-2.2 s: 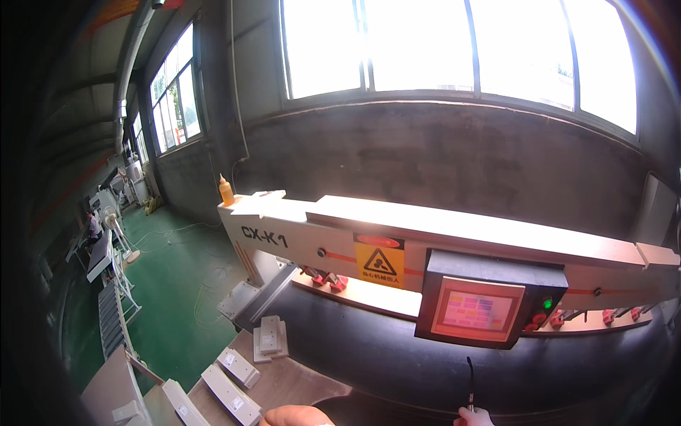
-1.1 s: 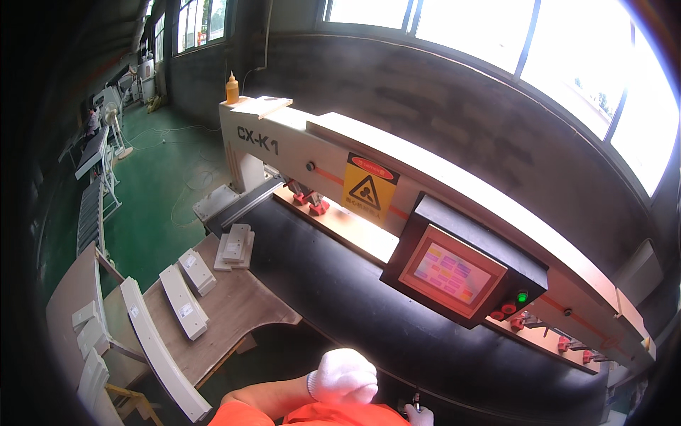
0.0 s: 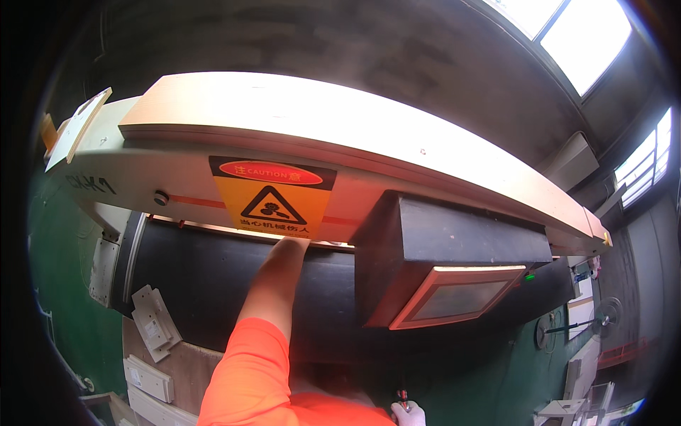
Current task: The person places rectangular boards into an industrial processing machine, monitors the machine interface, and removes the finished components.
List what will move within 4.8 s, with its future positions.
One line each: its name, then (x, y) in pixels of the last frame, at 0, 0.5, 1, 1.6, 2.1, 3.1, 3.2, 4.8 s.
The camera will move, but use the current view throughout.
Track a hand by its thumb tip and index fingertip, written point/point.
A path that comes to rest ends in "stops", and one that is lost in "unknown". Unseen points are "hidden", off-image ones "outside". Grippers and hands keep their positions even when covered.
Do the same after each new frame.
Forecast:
air blow gun: (403, 397) (405, 394) (409, 369) (424, 323) (439, 303) (526, 351) (541, 355) (589, 218)
long wooden board: (325, 244) (324, 256) (320, 259) (423, 322) (453, 296) (494, 351) (511, 352) (365, 126)
left hand: (323, 253)/(314, 242) (335, 256)/(326, 242) (296, 282)/(298, 238) (254, 291)/(267, 260) (264, 336)/(273, 297) outside outside (263, 164)/(307, 83)
right hand: (393, 407)/(398, 410) (398, 398)/(406, 403) (400, 375)/(399, 382) (438, 304)/(426, 307) (450, 291)/(440, 288) (520, 347)/(511, 341) (539, 350)/(532, 341) (587, 213)/(577, 220)

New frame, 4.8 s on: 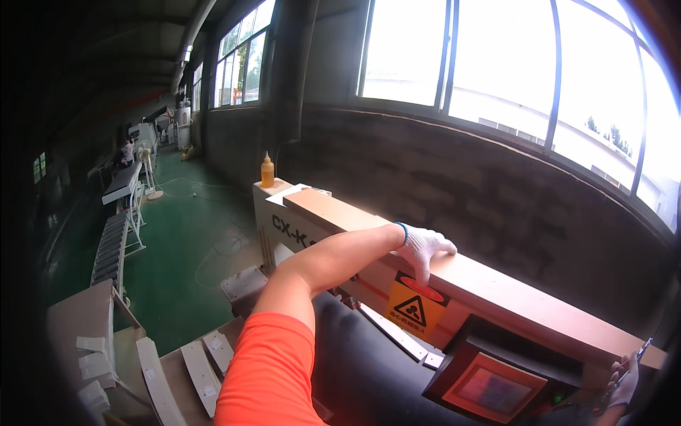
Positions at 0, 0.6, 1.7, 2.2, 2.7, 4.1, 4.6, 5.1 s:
air blow gun: (640, 355) outside outside (448, 425) (433, 417) outside outside outside
long wooden board: (479, 285) (467, 247) stops
narrow white strip: (392, 332) (392, 332) (360, 363) (337, 368) (370, 383) outside hidden hidden
narrow white strip: (433, 361) (433, 361) (417, 412) outside outside outside hidden hidden
left hand: (422, 282)/(452, 252) (375, 335)/(378, 328) outside/(393, 423) (357, 422)/(349, 404) outside/(342, 413) outside unknown
right hand: (638, 351)/(628, 361) outside outside outside outside/(443, 420) outside outside outside

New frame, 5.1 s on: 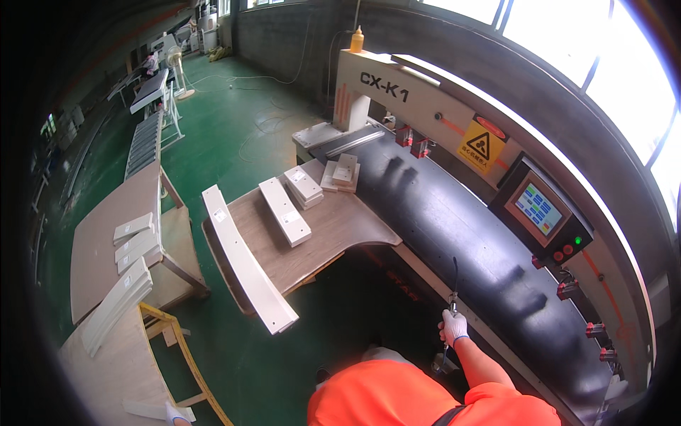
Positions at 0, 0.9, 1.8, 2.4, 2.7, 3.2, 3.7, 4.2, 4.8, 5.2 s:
air blow gun: (453, 302) (511, 273) (499, 275) (438, 274) (431, 255) (442, 250) (438, 248) (443, 248) (434, 240) (436, 233)
small drilled white board: (344, 171) (344, 171) (344, 171) (344, 171) (341, 168) (393, 186) (395, 181) (414, 199) (408, 195) (407, 190)
small drilled white board: hidden hidden hidden (350, 163) (346, 161) (411, 212) (411, 212) (411, 212) (423, 212) (421, 204)
left hand: (166, 395)/(175, 400) (293, 249)/(279, 235) (319, 225)/(311, 211) (349, 208)/(332, 194) (350, 187)/(330, 172) (381, 204)/(381, 185) (380, 190)/(385, 181) (431, 232)/(422, 217) (403, 226)/(408, 207) (404, 216)/(407, 199)
right hand: (444, 309)/(444, 317) (503, 282)/(506, 284) (489, 279)/(493, 281) (439, 282)/(445, 284) (431, 262)/(437, 265) (440, 256)/(443, 265) (437, 253)/(442, 262) (439, 255)/(439, 262) (432, 246)/(433, 254) (430, 238)/(433, 246)

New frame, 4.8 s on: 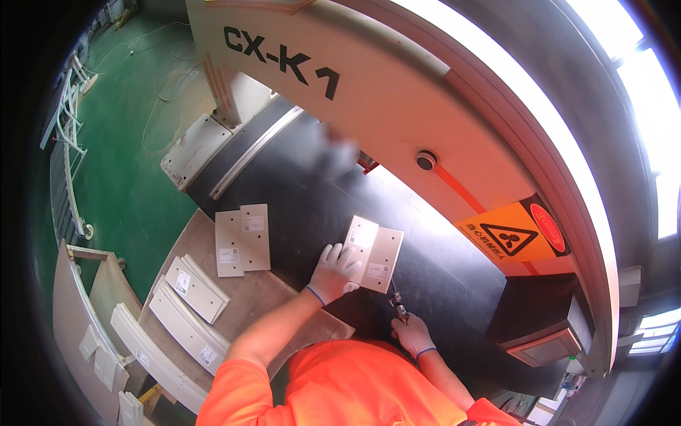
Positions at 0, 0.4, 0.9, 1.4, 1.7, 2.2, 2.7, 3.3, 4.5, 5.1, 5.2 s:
air blow gun: (399, 306) (402, 302) (387, 222) (394, 235) (414, 326) (478, 383) (440, 369) (432, 355) (411, 316) (412, 309) (413, 309)
small drilled white board: (358, 245) (354, 230) (343, 168) (329, 156) (336, 156) stops
small drilled white board: (382, 260) (378, 244) (358, 178) (345, 170) (355, 170) stops
left hand: (355, 290)/(359, 263) (355, 273)/(357, 242) (341, 177)/(344, 159) (337, 172)/(326, 147) (352, 216)/(341, 194) (334, 224)/(330, 207) (351, 198)/(330, 172) (412, 185)/(412, 146) (270, 263)/(242, 245) (267, 248)/(235, 234) (261, 244)/(227, 234)
right hand: (398, 321)/(400, 327) (396, 315)/(399, 322) (381, 235)/(383, 243) (389, 248)/(391, 259) (408, 338)/(408, 336) (466, 384)/(461, 383) (438, 376)/(438, 374) (426, 367)/(426, 364) (408, 329)/(412, 333) (408, 320)/(407, 330) (409, 320)/(409, 331)

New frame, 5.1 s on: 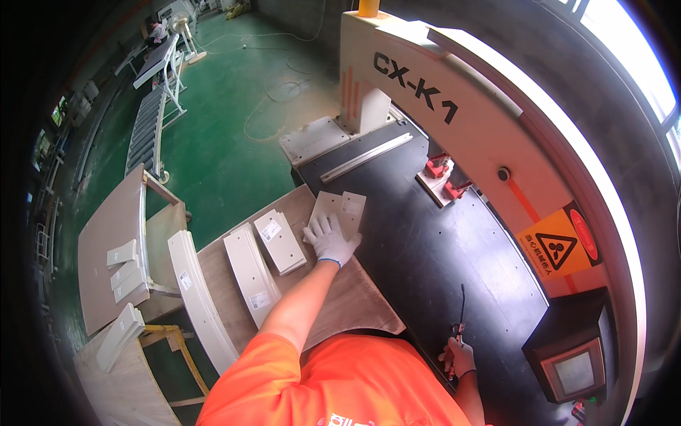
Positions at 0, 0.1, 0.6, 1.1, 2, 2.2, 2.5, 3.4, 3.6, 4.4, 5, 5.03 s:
air blow gun: (459, 331) (459, 332) (458, 330) (458, 330) (459, 331) (460, 331) (458, 332) (452, 337) (444, 347) (458, 340) (458, 303) (456, 305)
small drilled white board: (433, 179) (433, 179) (433, 179) (433, 179) (433, 179) (433, 179) (433, 179) (430, 180) (429, 182) (433, 186) (430, 225) (429, 225)
small drilled white board: (445, 194) (445, 194) (445, 194) (445, 194) (445, 194) (445, 194) (445, 194) (443, 195) (441, 195) (445, 199) (448, 238) (447, 238)
small drilled white board: (325, 215) (326, 215) (330, 209) (331, 208) (348, 218) (333, 214) (335, 213) (328, 218) stops
small drilled white board: (351, 216) (351, 216) (351, 216) (351, 216) (369, 229) (354, 225) (356, 224) (346, 232) stops
left hand: (353, 237)/(329, 216) (348, 232)/(321, 215) (335, 227)/(320, 209) (337, 229)/(317, 205) (366, 252)/(338, 218) (353, 248)/(325, 214) (357, 243)/(330, 213) (438, 213)/(416, 181) (439, 208)/(415, 174) (438, 213)/(428, 184) (419, 245)/(423, 229) (417, 258)/(422, 240)
right hand: (452, 340)/(447, 351) (453, 340)/(448, 352) (452, 339)/(447, 350) (451, 339)/(446, 350) (451, 339)/(446, 349) (453, 339)/(447, 349) (450, 340)/(445, 351) (442, 346)/(440, 358) (437, 355)/(439, 365) (450, 348)/(452, 357) (453, 312)/(457, 321) (451, 314)/(456, 323)

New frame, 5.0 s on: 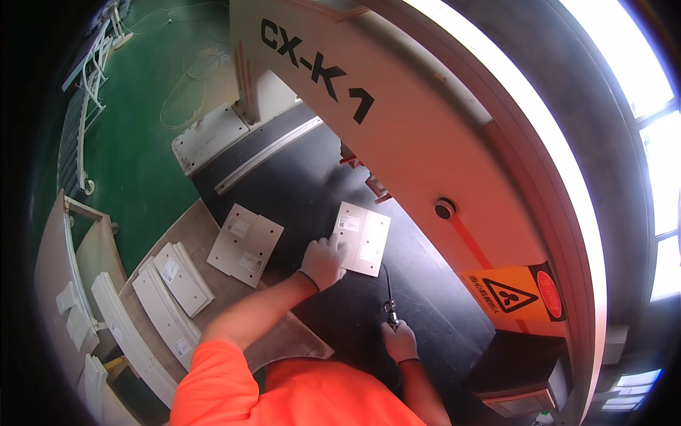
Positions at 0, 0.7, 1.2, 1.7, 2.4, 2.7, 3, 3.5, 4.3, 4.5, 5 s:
air blow gun: (390, 313) (386, 257) (393, 258) (377, 319) (375, 319) (371, 318) (382, 354) (375, 368) (386, 346) stops
small drilled white board: (349, 233) (358, 187) (355, 180) (348, 175) stops
small drilled white board: (372, 244) (371, 200) (368, 195) stops
small drilled white board: (257, 251) (257, 251) (257, 251) (257, 251) (265, 236) stops
left hand: (339, 269)/(343, 248) (354, 194)/(357, 181) (350, 187)/(353, 170) (433, 208)/(430, 202) (287, 254)/(249, 220) (268, 262)/(232, 229) stops
right hand: (386, 324)/(392, 331) (377, 269)/(378, 279) (383, 269)/(382, 280) (367, 335)/(364, 343) (368, 332)/(364, 338) (363, 331)/(362, 340) (376, 364)/(382, 368) (373, 375)/(381, 377) (378, 358)/(377, 367) stops

